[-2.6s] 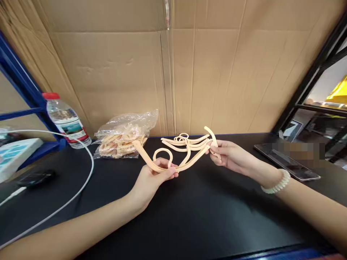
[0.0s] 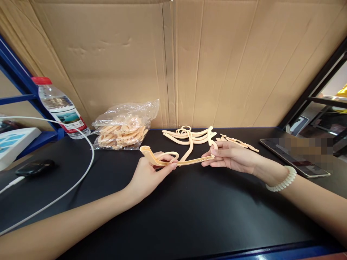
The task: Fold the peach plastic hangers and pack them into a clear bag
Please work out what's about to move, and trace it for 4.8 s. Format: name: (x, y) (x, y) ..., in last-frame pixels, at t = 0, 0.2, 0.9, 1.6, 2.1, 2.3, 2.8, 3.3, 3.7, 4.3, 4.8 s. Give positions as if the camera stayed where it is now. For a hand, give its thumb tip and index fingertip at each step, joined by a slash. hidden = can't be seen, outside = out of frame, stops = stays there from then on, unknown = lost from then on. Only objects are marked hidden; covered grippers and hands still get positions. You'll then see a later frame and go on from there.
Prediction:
peach plastic folding hanger: (176, 163) (175, 163) (175, 162) (174, 163) (171, 156) (177, 156) (171, 171) (172, 168) (171, 167) (174, 163) (174, 162)
curved peach hanger end piece: (211, 139) (212, 138) (218, 136) (222, 135) (226, 139) (233, 144) (224, 161) (224, 161) (223, 159) (224, 156) (225, 156)
left hand: (177, 163)/(177, 166) (177, 164)/(177, 166) (179, 163)/(176, 165) (177, 159)/(175, 159) (168, 152)/(168, 152) (158, 151)/(154, 149) (148, 169)/(140, 167) (145, 170)/(139, 168) (145, 170)/(139, 171) (148, 166)/(142, 167) (138, 157)/(141, 157)
right hand: (210, 152)/(213, 153) (209, 153)/(214, 153) (207, 152)/(216, 152) (210, 147)/(214, 150) (227, 134)/(230, 134) (237, 141)/(239, 141) (225, 158)/(228, 161) (226, 156)/(227, 162) (226, 157)/(225, 162) (225, 154)/(222, 158) (252, 136)/(249, 137)

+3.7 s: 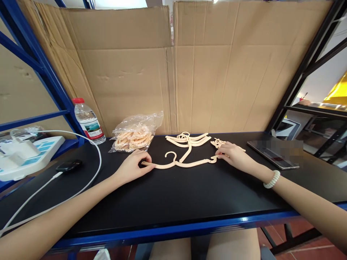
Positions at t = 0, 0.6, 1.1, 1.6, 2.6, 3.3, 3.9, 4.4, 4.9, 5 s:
peach plastic folding hanger: (175, 163) (177, 160) (177, 159) (178, 165) (183, 169) (185, 171) stops
curved peach hanger end piece: (216, 157) (217, 155) (218, 154) (218, 155) (227, 168) (230, 166) stops
left hand: (155, 165)/(150, 166) (157, 162)/(152, 163) (151, 154)/(152, 155) (154, 166)/(157, 167) (156, 170)/(160, 170) (155, 164)/(158, 162) (188, 152)/(184, 154) (193, 150)/(190, 151) (185, 142)/(185, 142) (183, 142)/(183, 141)
right hand: (219, 154)/(218, 159) (218, 153)/(216, 156) (237, 137)/(236, 138) (229, 161)/(220, 163) (234, 178)/(221, 172) (231, 160)/(221, 160) (199, 149)/(195, 153) (208, 141)/(204, 143) (211, 139)/(206, 138) (207, 142)/(203, 138)

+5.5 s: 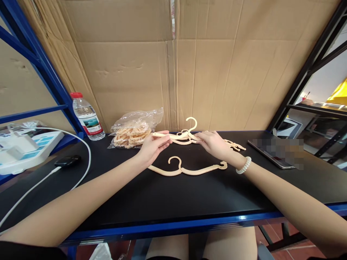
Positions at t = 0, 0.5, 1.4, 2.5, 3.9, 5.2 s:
peach plastic folding hanger: (187, 134) (182, 143) (175, 139) (173, 137) (175, 147) (173, 148)
curved peach hanger end piece: hidden hidden hidden (227, 136) (209, 133) (206, 136)
left hand: (171, 137)/(170, 133) (180, 147)/(178, 145) (174, 141)/(172, 142) (173, 139)/(171, 140) (175, 147)/(177, 143) (176, 149)/(179, 146)
right hand: (198, 139)/(194, 141) (193, 150)/(181, 146) (224, 136)/(223, 138) (223, 135)/(232, 138) (207, 140)/(211, 141) (205, 147)/(207, 144)

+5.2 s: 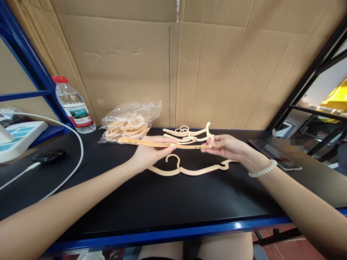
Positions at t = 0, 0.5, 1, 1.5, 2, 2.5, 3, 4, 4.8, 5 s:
peach plastic folding hanger: (172, 145) (173, 146) (173, 145) (172, 145) (172, 142) (173, 144) (172, 144) (172, 136) (178, 144) (183, 150)
curved peach hanger end piece: (209, 134) (208, 135) (208, 132) (208, 130) (215, 130) (213, 134) (216, 133) (220, 128) (229, 134) (234, 142)
left hand: (176, 147)/(179, 144) (176, 147)/(179, 144) (177, 147)/(178, 143) (176, 145)/(176, 141) (175, 144)/(175, 140) (175, 145)/(177, 142) (175, 145)/(178, 141) (174, 139)/(173, 134) (176, 141)/(177, 139) (163, 139)/(164, 139)
right hand: (207, 145)/(209, 143) (208, 144)/(207, 142) (206, 145)/(207, 143) (204, 144)/(206, 144) (210, 137)/(210, 138) (208, 142)/(210, 141) (207, 143)/(212, 141) (207, 135)/(208, 135) (236, 132)/(237, 133) (241, 141)/(242, 141)

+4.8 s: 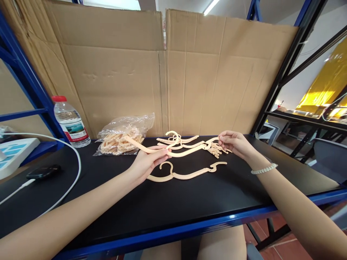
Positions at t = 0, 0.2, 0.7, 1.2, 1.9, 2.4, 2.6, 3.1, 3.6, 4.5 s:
peach plastic folding hanger: (170, 152) (174, 157) (175, 173) (174, 170) stops
curved peach hanger end piece: (213, 140) (219, 147) (219, 157) (218, 158) (218, 161) stops
left hand: (168, 150)/(169, 147) (156, 148)/(157, 149) (150, 172)/(148, 169) (149, 172)/(150, 172) (149, 169)/(151, 169) (145, 163)/(147, 163) (144, 162)/(147, 162) (142, 156)/(143, 159) (151, 143)/(156, 148) (153, 151)/(156, 155)
right hand: (218, 138)/(220, 139) (224, 145)/(226, 146) (221, 154)/(224, 157) (221, 156)/(221, 157) (221, 158)/(222, 161) (222, 152)/(223, 156) (221, 152)/(222, 156) (227, 146)/(224, 150) (201, 137)/(197, 138) (199, 145)/(199, 148)

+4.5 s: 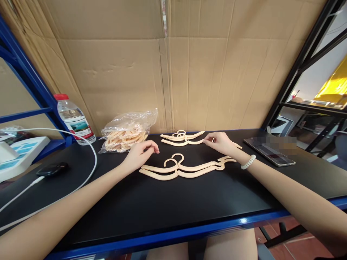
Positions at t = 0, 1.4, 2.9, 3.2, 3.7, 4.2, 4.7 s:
peach plastic folding hanger: (187, 142) (187, 142) (186, 142) (184, 142) (183, 134) (179, 127) (162, 143)
curved peach hanger end piece: hidden (213, 139) (214, 138) (216, 130) (212, 124) (210, 123) (204, 133)
left hand: (156, 148)/(159, 152) (158, 149)/(160, 149) (170, 146)/(176, 144) (170, 145)/(172, 146) (166, 140)/(169, 140) (170, 146)/(172, 142) (178, 148)/(180, 148)
right hand: (205, 141)/(205, 145) (213, 136)/(211, 139) (220, 144)/(224, 142) (215, 143)/(218, 140) (204, 136)/(201, 136) (201, 138)/(201, 137) (193, 148)/(194, 150)

